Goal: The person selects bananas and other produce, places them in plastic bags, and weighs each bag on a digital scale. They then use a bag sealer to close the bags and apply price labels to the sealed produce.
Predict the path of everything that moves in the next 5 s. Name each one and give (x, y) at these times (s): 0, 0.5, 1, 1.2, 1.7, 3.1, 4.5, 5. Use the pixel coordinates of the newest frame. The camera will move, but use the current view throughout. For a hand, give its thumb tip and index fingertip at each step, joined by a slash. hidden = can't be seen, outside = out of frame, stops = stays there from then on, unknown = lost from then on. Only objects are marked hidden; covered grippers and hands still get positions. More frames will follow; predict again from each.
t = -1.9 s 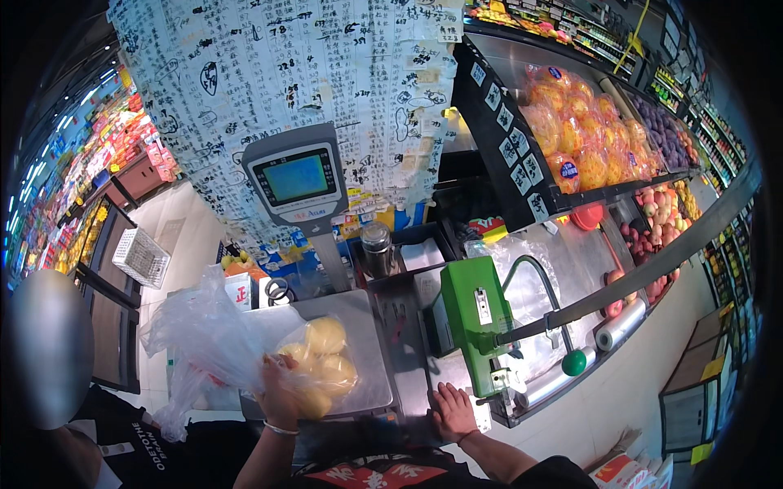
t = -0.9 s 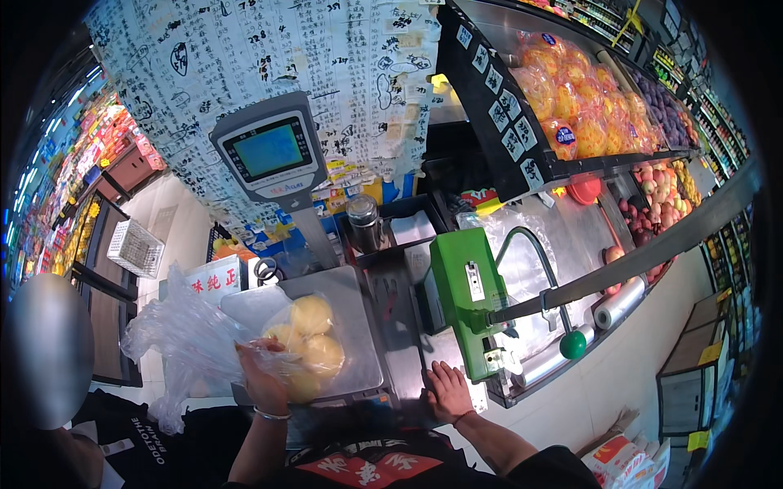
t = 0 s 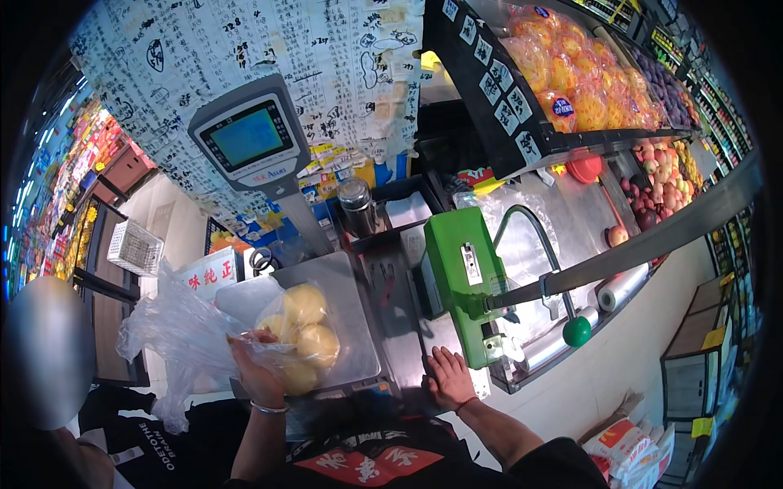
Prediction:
clear bag of yellow potatoes: (294, 336) (295, 336) (296, 336) (295, 337) (301, 347) (292, 367) (278, 364) (259, 376)
white price label: hidden hidden hidden hidden hidden hidden (372, 373) (293, 376)
left hand: (231, 339)/(260, 335) (230, 338)/(259, 336) (233, 336)/(260, 335) (253, 333)/(254, 321) (289, 351)/(219, 331) (291, 407)/(239, 385) (237, 348)/(255, 349) (202, 350)/(228, 359)

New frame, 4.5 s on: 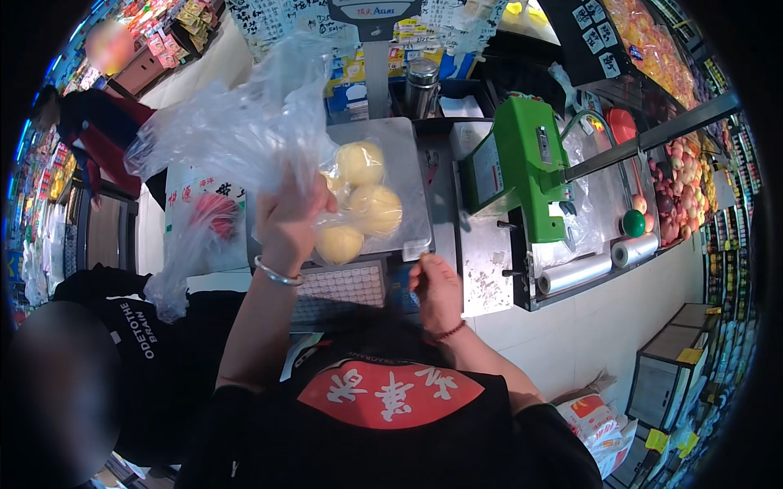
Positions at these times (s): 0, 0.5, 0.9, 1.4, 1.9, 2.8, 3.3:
clear bag of yellow potatoes: (343, 196) (319, 204) (387, 239) (539, 306) (526, 253) stops
bag sealer lever with green knob: (633, 224) (633, 224) (633, 224) (633, 224) (633, 224) (564, 305) (634, 220)
white price label: (416, 249) (366, 205) hidden hidden hidden (551, 261) hidden
left hand: (296, 170)/(316, 176) (249, 166)/(280, 182) (309, 145)/(326, 214) (572, 271)/(563, 268) (548, 184)/(542, 184) (530, 207)/(533, 206) (588, 280)/(599, 261)
right hand: (427, 254)/(422, 259) (389, 221)/(402, 191) (367, 289)/(421, 189) (539, 287)/(531, 273) (534, 225)/(527, 213) (553, 292)/(554, 281) (619, 254)/(609, 238)

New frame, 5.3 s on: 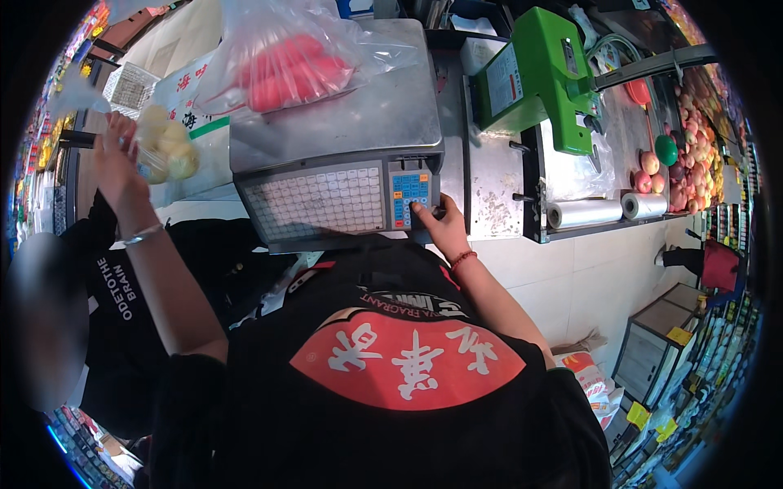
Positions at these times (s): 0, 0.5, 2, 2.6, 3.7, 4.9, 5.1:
clear bag of yellow potatoes: (159, 144) (181, 134) stops
clear bag of red produce: (291, 71) (291, 71) (306, 80) (278, 99) (556, 208) (551, 163) (519, 141)
bag sealer lever with green knob: (666, 150) (666, 150) (666, 150) (666, 150) (666, 150) (628, 213) (662, 148)
white price label: hidden hidden (415, 164) (322, 84) hidden hidden hidden
left hand: (120, 119)/(120, 111) (199, 145)/(193, 129) (320, 93)/(317, 66) (285, 156)/(294, 167) (608, 162)/(605, 166) (579, 131)/(578, 116) (592, 166)/(597, 155)
right hand: (418, 208)/(437, 196) (410, 223)/(439, 190) (416, 162)/(414, 169) (321, 89)/(343, 81) (575, 186)/(574, 176) (610, 187)/(609, 175) (664, 157)/(657, 136)

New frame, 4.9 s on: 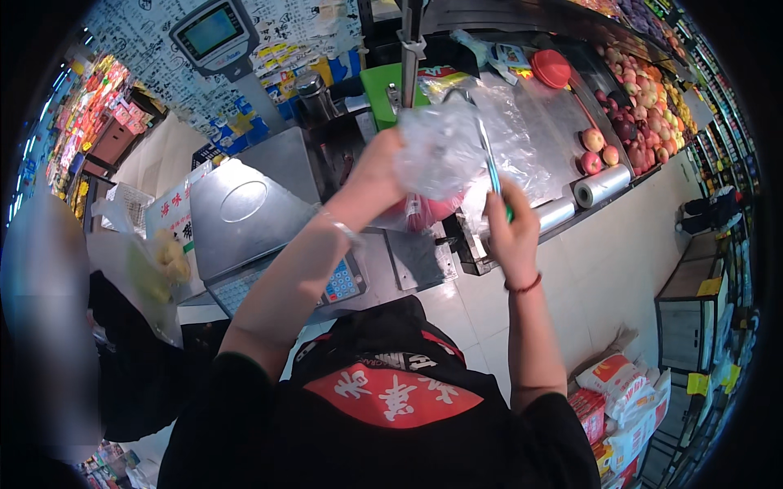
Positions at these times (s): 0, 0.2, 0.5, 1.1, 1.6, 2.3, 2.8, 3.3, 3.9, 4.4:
clear bag of red produce: (422, 202) (391, 196) (494, 233) (327, 284) (214, 351) (178, 335) (179, 242) stops
clear bag of green vegetables: (147, 281) (147, 281) (147, 281) (147, 281) (187, 242) (223, 215) (251, 202) stops
bag sealer lever with green knob: (503, 210) (497, 123) stops
left hand: (430, 161)/(427, 146) (464, 184)/(466, 170) (475, 237)/(486, 207) (231, 362)/(239, 339) (109, 386)/(118, 385) (103, 380)/(100, 363) (144, 305)/(136, 294) (251, 285)/(246, 290) (256, 291)/(249, 297) (251, 291)/(227, 279)
right hand: (489, 194)/(489, 182) (530, 127)/(522, 110) (566, 226)/(545, 215) (399, 242)/(376, 237) (261, 231)/(248, 191) (265, 227)/(251, 190) (364, 248)/(373, 229) (350, 289)/(371, 258) (352, 289)/(372, 251) (343, 268)/(366, 232)

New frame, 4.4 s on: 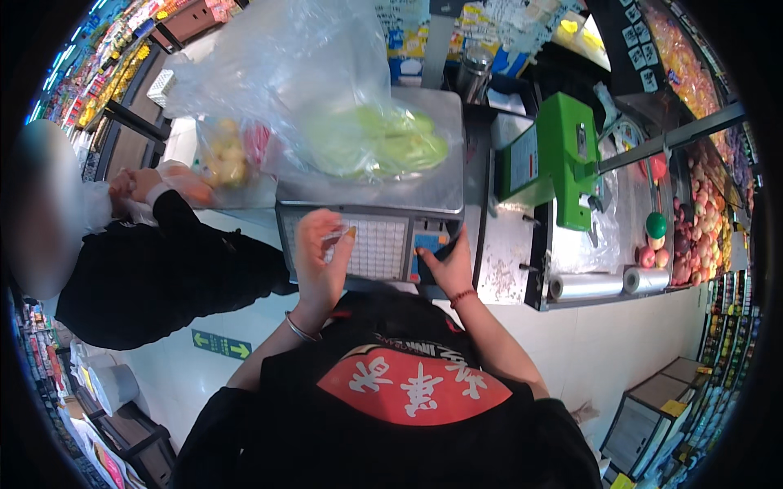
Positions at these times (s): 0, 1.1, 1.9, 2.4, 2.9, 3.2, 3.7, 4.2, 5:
clear bag of green vegetables: (371, 141) (384, 145) (378, 140) (456, 261) (549, 277) (556, 240) (547, 235) (544, 231) (562, 326)
bag sealer lever with green knob: (655, 225) (655, 225) (655, 225) (655, 225) (655, 225) (655, 225) (654, 229) (615, 275) (640, 245)
white price label: hidden (429, 222) hidden hidden hidden hidden hidden hidden (581, 381)
left hand: (348, 239)/(324, 214) (424, 100)/(413, 87) (329, 100)/(342, 123) (568, 237)/(570, 212) (600, 238)/(596, 235) (577, 175)/(573, 174) (545, 165)/(546, 170) (579, 203)/(580, 198) (608, 288)/(630, 269)
right hand: (427, 249)/(463, 225) (434, 223)/(432, 230) (411, 175)/(429, 142) (455, 245)/(476, 198) (579, 254)/(571, 244) (561, 220)/(560, 207) (628, 208)/(630, 197) (602, 266)/(612, 248) (572, 314)/(551, 297)

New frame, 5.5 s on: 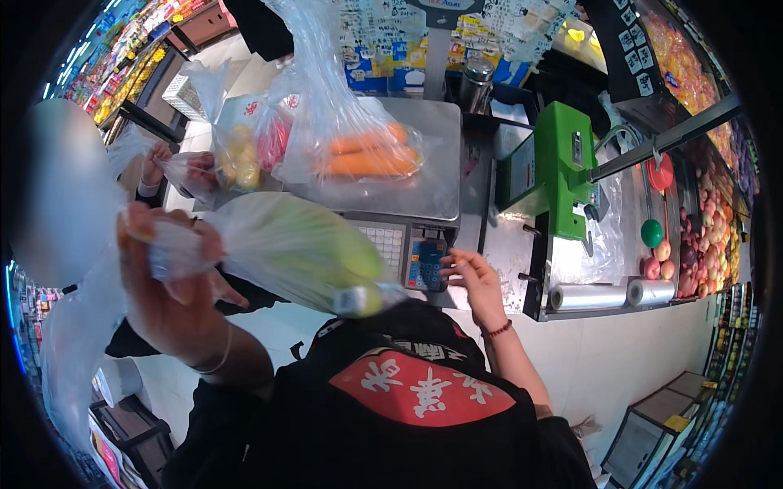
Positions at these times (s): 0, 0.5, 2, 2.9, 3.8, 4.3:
clear bag of green vegetables: (300, 251) (218, 222) (261, 133) stops
clear bag of carrots: (365, 153) (365, 153) (360, 150) (351, 168) (416, 258) (545, 279)
white price label: (351, 301) (237, 199) hidden hidden hidden hidden
white price label: hidden hidden (446, 244) (400, 159) hidden hidden
left hand: (125, 243)/(144, 220) (113, 224)/(116, 205) (333, 121)/(312, 103) (323, 184)/(328, 202) (479, 184)/(488, 206) (592, 229)/(588, 241)
right hand: (459, 263)/(449, 253) (434, 285)/(450, 265) (451, 249)/(449, 251) (411, 171)/(413, 172) (412, 245)/(436, 185) (570, 262)/(559, 253)

